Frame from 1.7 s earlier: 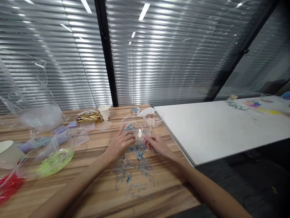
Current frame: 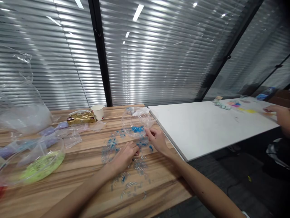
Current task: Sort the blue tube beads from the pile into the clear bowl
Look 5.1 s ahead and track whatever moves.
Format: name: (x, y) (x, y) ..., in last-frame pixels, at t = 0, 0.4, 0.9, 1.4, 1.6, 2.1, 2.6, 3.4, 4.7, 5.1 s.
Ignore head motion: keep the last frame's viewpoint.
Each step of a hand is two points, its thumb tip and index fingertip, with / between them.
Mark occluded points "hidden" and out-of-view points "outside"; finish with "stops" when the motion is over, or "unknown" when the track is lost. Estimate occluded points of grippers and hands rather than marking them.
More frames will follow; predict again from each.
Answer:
clear plastic bowl: (137, 122) (133, 127) (134, 126) (134, 126) (134, 125) (134, 126) (135, 127) (132, 128) (132, 128) (131, 131)
left hand: (135, 152)/(137, 157) (126, 131)/(129, 135) (127, 148)/(130, 150) (124, 147)/(128, 152) (124, 146)/(126, 151) (122, 146)/(124, 149) (122, 142)/(125, 145) (115, 152)/(121, 157) (117, 145)/(123, 148) (122, 138)/(127, 141)
right hand: (145, 129)/(147, 138) (142, 133)/(147, 142) (145, 131)/(149, 141) (145, 131)/(150, 140) (145, 131)/(149, 140) (145, 131)/(150, 140) (144, 131)/(149, 140) (143, 133)/(147, 142) (143, 133)/(148, 142) (141, 135)/(147, 143)

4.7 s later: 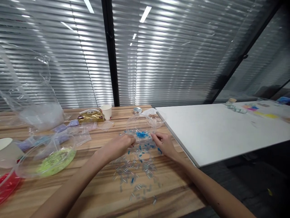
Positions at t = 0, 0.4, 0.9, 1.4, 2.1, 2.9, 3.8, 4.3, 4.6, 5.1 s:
clear plastic bowl: (141, 129) (139, 132) (141, 129) (141, 130) (140, 133) (139, 139) (140, 131) (141, 130) (141, 130) (138, 134)
left hand: (126, 145)/(132, 149) (131, 138)/(136, 142) (119, 147)/(124, 150) (119, 148)/(125, 151) (128, 141)/(132, 146) (132, 145)/(134, 146) (126, 154)/(131, 156) (125, 151)/(129, 154) (126, 152)/(129, 154) (133, 137)/(131, 139)
right hand: (152, 135)/(157, 144) (151, 136)/(156, 145) (152, 134)/(158, 144) (153, 134)/(158, 144) (151, 137)/(156, 146) (149, 145)/(154, 151) (153, 135)/(158, 145) (153, 135)/(158, 145) (153, 135)/(158, 144) (150, 137)/(157, 147)

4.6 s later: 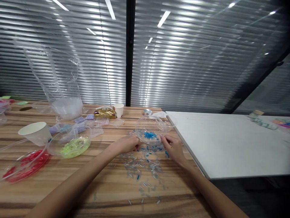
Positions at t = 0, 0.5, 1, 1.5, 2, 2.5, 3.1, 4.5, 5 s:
left hand: (133, 148)/(136, 151) (142, 135)/(140, 137) (127, 137)/(132, 140) (128, 138)/(130, 140) (128, 137)/(131, 140) (140, 135)/(143, 136) (125, 139)/(128, 142) (127, 137)/(129, 140) (117, 133)/(121, 136)

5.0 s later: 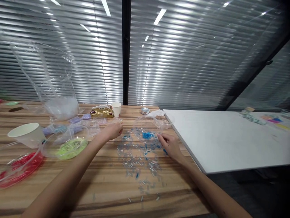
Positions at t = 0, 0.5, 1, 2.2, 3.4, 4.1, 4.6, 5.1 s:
left hand: (115, 133)/(119, 136) (122, 133)/(125, 136) (122, 134)/(124, 137) (120, 135)/(124, 138) (126, 128)/(130, 131) (129, 131)/(134, 134) stops

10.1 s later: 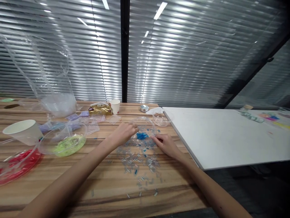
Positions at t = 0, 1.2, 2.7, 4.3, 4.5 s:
right hand: (152, 137)/(158, 145) (151, 137)/(156, 146) (150, 140)/(151, 147) stops

